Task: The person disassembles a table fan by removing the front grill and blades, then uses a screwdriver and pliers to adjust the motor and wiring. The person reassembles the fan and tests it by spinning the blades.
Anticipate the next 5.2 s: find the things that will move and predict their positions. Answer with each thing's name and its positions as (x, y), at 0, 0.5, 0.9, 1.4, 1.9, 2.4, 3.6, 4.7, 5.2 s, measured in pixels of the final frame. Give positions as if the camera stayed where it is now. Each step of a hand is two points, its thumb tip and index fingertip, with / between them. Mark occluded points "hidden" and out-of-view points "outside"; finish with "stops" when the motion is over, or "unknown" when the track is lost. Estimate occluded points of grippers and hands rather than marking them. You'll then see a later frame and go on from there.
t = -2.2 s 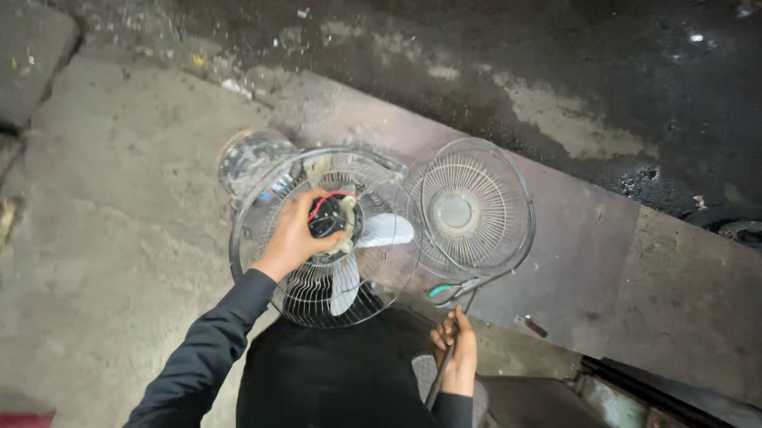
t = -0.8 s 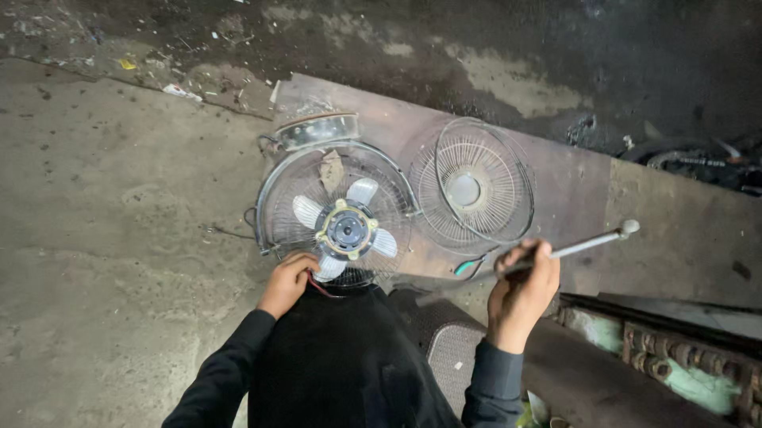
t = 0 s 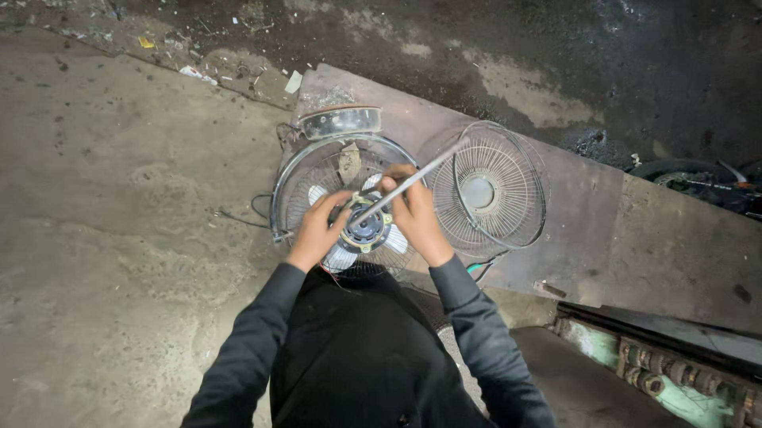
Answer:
table fan with motor, blades and rear grill: (355, 212) (355, 208) (356, 208) (359, 207) (361, 204) (358, 209) (346, 182) stops
metal T-handle socket wrench: (405, 185) (389, 171) (383, 171) (377, 164) (384, 172) (368, 168) (366, 147) (330, 127) (335, 120)
left hand: (346, 210)/(349, 194) (366, 189)/(370, 176) (362, 187)/(364, 174) (370, 176)/(363, 164) (373, 177)/(376, 165) (341, 129)/(328, 109) (335, 187)/(346, 168) (396, 157)/(393, 152) (390, 170)/(386, 166)
right hand: (386, 182)/(387, 177) (370, 179)/(372, 171) (363, 181)/(362, 171) (361, 167)/(364, 159) (376, 166)/(365, 125) (356, 174)/(362, 145) (403, 160)/(392, 130) (364, 88)/(340, 77) (318, 101)/(288, 104)

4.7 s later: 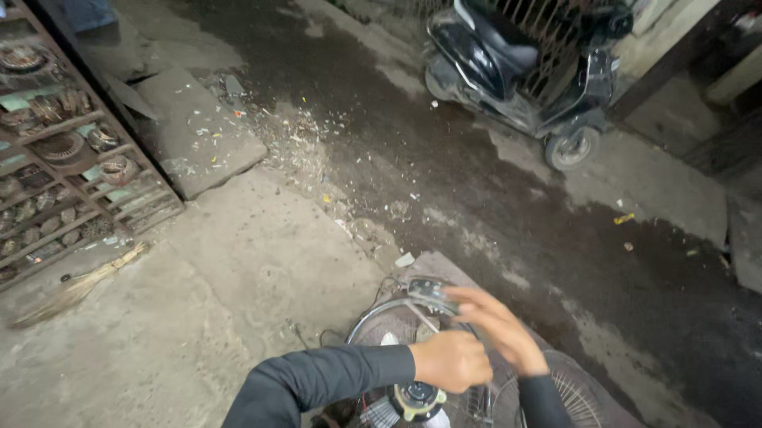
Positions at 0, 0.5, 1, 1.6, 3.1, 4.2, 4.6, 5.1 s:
table fan with motor, blades and rear grill: (413, 383) (413, 383) (413, 383) (413, 383) (414, 368) stops
metal T-handle socket wrench: (431, 327) (438, 325) (477, 368) (469, 345) (454, 340) (450, 334) (453, 339) (449, 344)
left hand: (475, 380)/(474, 374) (466, 388)/(465, 383) (412, 384)/(444, 381) (459, 318)/(463, 292) (381, 380)/(378, 379) (375, 376)/(371, 370) stops
right hand: (470, 313)/(455, 297) (432, 306)/(411, 298) (503, 382)/(514, 373) (483, 408)/(477, 363) (475, 365)/(447, 338) (473, 339)/(452, 331) (446, 347)/(447, 341) (432, 329)/(444, 339)

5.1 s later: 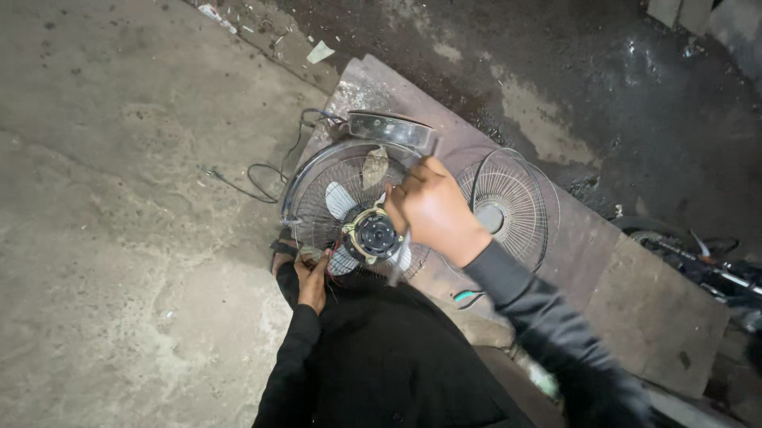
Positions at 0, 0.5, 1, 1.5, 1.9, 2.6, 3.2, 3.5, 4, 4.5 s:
metal T-handle socket wrench: (414, 208) (426, 231) (398, 238) (392, 232) (409, 228) (413, 233) (414, 239) (406, 227) (420, 233) (449, 222)
left hand: (329, 239)/(314, 229) (334, 240)/(326, 237) (334, 240)/(314, 239) (336, 239)/(325, 231) (339, 240)/(317, 237) (336, 243)/(322, 239) (335, 247)/(317, 242) (338, 243)/(323, 242) (338, 245)/(323, 240) (339, 245)/(317, 245)
right hand: (392, 195)/(407, 202) (426, 256)/(428, 225) (400, 247)/(404, 230) (394, 239)/(398, 228) (415, 241)/(418, 221) (406, 246)/(424, 227) (404, 247)/(426, 242) (405, 241)/(413, 226) (420, 248)/(431, 231) (450, 235)/(457, 223)

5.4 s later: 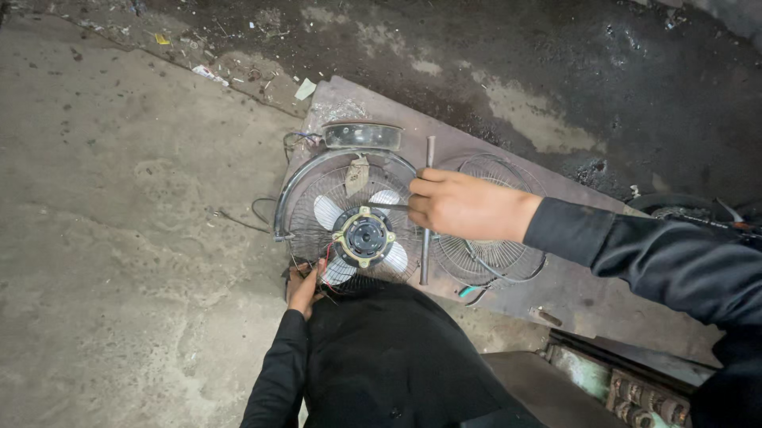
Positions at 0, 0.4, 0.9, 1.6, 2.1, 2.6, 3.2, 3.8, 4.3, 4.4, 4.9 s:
metal T-handle socket wrench: (426, 209) (419, 212) (384, 214) (377, 207) (390, 197) (401, 201) (397, 200) (376, 224) (362, 210) (363, 204) (375, 194)
left hand: (329, 249)/(310, 252) (327, 245)/(308, 251) (322, 244)/(303, 247) (320, 244)/(300, 248) (324, 245)/(305, 248) (328, 249)/(309, 256) (330, 248)/(320, 253) (330, 251)/(318, 261) (329, 249)/(309, 257) (330, 247)/(309, 254) (333, 245)/(324, 245)
right hand: (435, 220)/(427, 215) (427, 220)/(421, 215) (403, 224)/(403, 217) (349, 226)/(360, 214) (357, 193)/(368, 190) (370, 224)/(386, 200) (393, 209)/(391, 198) (369, 239)/(387, 217) (331, 218)/(355, 206) (335, 212)/(360, 201) (354, 205)/(372, 193)

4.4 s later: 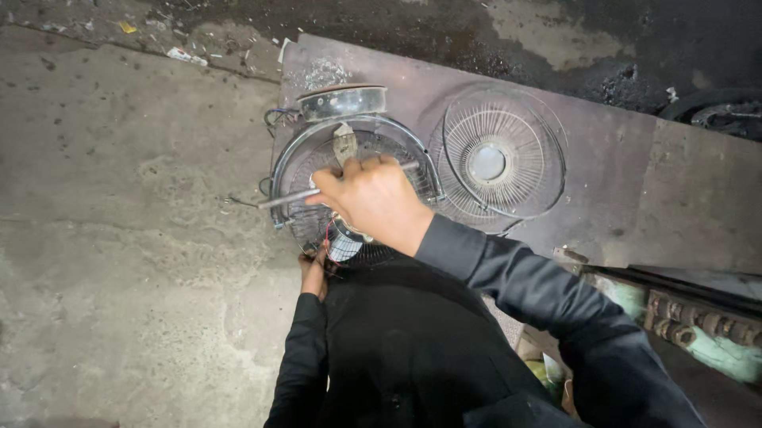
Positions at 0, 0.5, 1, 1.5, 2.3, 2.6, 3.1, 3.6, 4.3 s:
metal T-handle socket wrench: (339, 187) (351, 172) (449, 218) (442, 220) (441, 246) (477, 210) (442, 207) (434, 221) (432, 221)
left hand: (329, 226)/(312, 235) (330, 224)/(324, 223) (329, 228)/(321, 230) (328, 225)/(324, 228) (328, 226)/(325, 228) (329, 224)/(326, 226) (325, 227)/(329, 229) (324, 227)/(317, 231) (324, 228)/(314, 230)
right hand: (310, 202)/(336, 184) (330, 189)/(348, 172) (459, 227)/(451, 210) (447, 228)/(449, 219) (447, 256)/(444, 251) (471, 220)/(468, 213) (430, 225)/(427, 214) (415, 234)/(414, 219) (434, 233)/(431, 226)

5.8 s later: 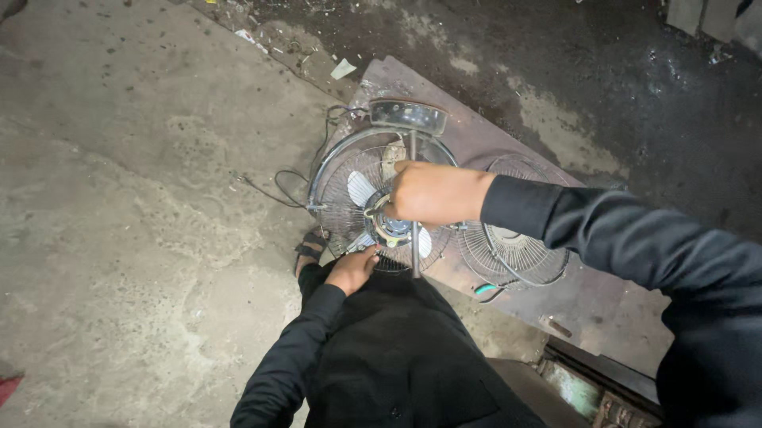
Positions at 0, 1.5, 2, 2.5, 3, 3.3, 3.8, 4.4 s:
table fan with motor, blades and rear grill: (386, 207) (380, 198) (390, 187) (404, 196) (410, 190) (409, 184) (417, 181) (423, 175)
metal T-handle socket wrench: (413, 204) (379, 193) (444, 156) (539, 338) (561, 383) (531, 348) (520, 309) (520, 309)
left hand: (385, 251)/(388, 237) (342, 190)/(331, 201) (352, 199)/(344, 209) (356, 220)/(343, 236) (351, 215)/(348, 225) (378, 209)/(370, 217) (406, 213)/(395, 192) (424, 246)/(410, 204)
right hand: (422, 224)/(406, 212) (352, 189)/(362, 188) (421, 133)/(443, 141) (540, 331)/(548, 338) (591, 380)/(564, 377) (546, 355)/(539, 360) (537, 309)/(532, 309) (524, 304)/(511, 295)

